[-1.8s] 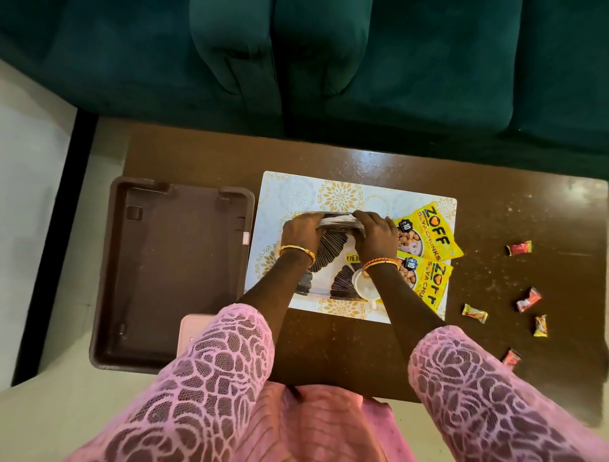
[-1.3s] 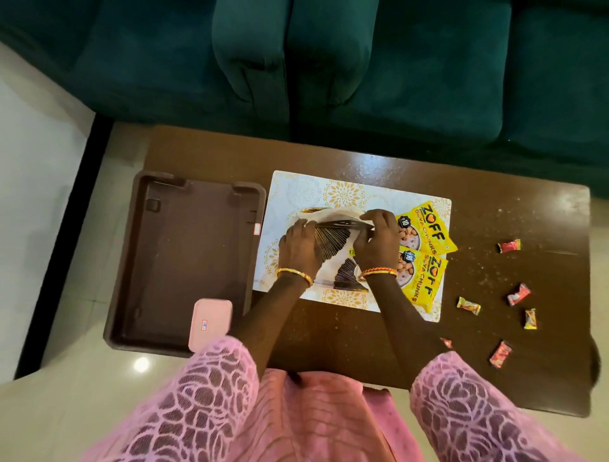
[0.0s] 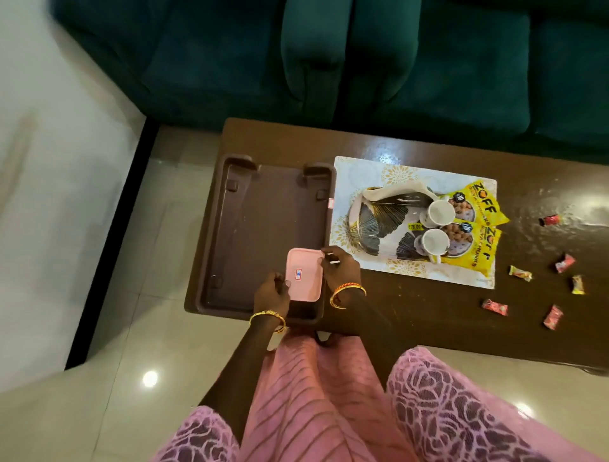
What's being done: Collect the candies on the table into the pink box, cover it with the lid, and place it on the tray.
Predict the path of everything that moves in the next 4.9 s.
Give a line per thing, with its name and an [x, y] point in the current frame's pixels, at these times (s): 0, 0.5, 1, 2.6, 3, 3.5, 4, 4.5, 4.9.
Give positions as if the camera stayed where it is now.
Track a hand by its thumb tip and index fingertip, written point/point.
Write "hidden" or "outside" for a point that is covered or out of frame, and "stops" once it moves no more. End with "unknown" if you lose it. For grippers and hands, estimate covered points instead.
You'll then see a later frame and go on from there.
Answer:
pink lid: [304, 274] [393, 290] [508, 325] [538, 330] stops
clear plastic box: [304, 277] [392, 291] [510, 327] [472, 303] [471, 305] [481, 312] [480, 307] [484, 306] [491, 310]
red wrapped candy: [495, 307] [495, 307] [495, 307] [494, 304] [507, 304] [499, 320] [489, 308] [491, 305] [498, 310]
yellow and red candy: [521, 273] [521, 273] [521, 273] [521, 273] [521, 273] [521, 273] [513, 271] [527, 300] [492, 299]
left hand: [288, 282]/[285, 282] [381, 252]/[412, 282] [503, 290]/[532, 322] [469, 275]/[474, 298] [466, 277]/[480, 300] [481, 286]/[494, 305] [472, 279]/[484, 294] [476, 278]/[485, 292] [484, 283]/[500, 300]
right hand: [324, 259]/[324, 252] [417, 284]/[421, 278] [528, 324]/[549, 320] [503, 313]/[498, 301] [510, 305]/[508, 299] [503, 311]/[502, 310] [521, 277]/[519, 267] [532, 296]/[527, 294] [540, 311]/[543, 310]

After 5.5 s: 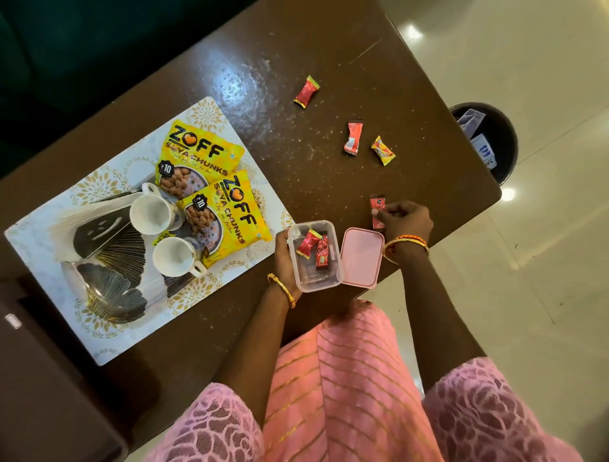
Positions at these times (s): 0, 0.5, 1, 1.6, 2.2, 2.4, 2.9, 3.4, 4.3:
clear plastic box: [315, 255] [314, 254] [316, 226] [324, 207] [321, 198] [320, 194] [316, 189] [306, 183] [309, 220]
yellow and red candy: [308, 243] [309, 240] [309, 213] [318, 194] [311, 186] [310, 183] [305, 176] [295, 171] [302, 203]
red wrapped candy: [378, 211] [322, 258] [323, 231] [332, 215] [327, 205] [326, 202] hidden hidden hidden
yellow and red candy: [383, 150] [383, 150] [376, 146] [337, 189] hidden hidden hidden hidden hidden
red and white candy: [353, 137] [353, 137] [353, 137] [353, 137] [354, 129] [355, 138] [314, 201] [304, 197] hidden
red candy with yellow ends: [306, 91] [306, 91] [306, 91] [306, 91] [306, 91] [306, 91] [306, 91] [301, 102] [306, 225]
left hand: [292, 230]/[322, 233] [296, 226]/[325, 229] [293, 201]/[320, 201] [301, 184]/[325, 187] [292, 178]/[314, 180] [291, 176]/[314, 176] [286, 168]/[311, 165] [276, 165]/[297, 162] [283, 197]/[313, 200]
right hand: [376, 208]/[384, 208] [340, 233]/[340, 233] [377, 150]/[385, 141] [341, 185]/[337, 187] [349, 128]/[359, 130] [361, 124]/[361, 130] [339, 134]/[335, 128] [307, 97]/[296, 93] [359, 214]/[370, 206]

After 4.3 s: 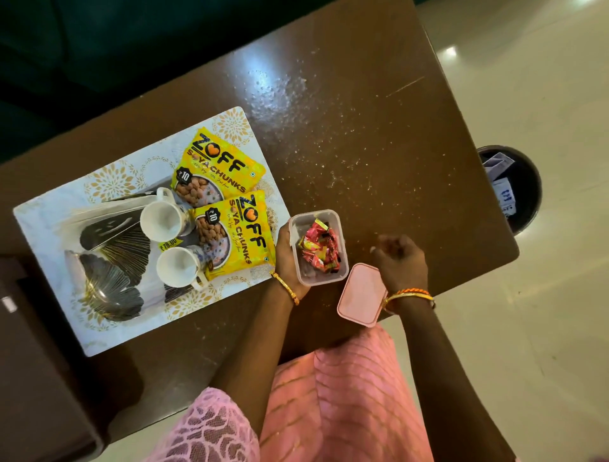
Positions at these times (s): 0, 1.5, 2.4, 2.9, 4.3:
pink lid: [363, 294] [310, 281] [305, 298] [302, 330] [123, 306]
clear plastic box: [319, 248] [296, 286] [290, 303] [294, 329] [112, 317]
left hand: [297, 222]/[326, 227] [282, 254]/[306, 258] [283, 265]/[301, 288] [260, 283]/[289, 326] [81, 319]/[83, 298]
right hand: [371, 253]/[383, 246] [295, 289]/[318, 255] [288, 294]/[312, 276] [299, 280]/[308, 307] [134, 318]/[139, 306]

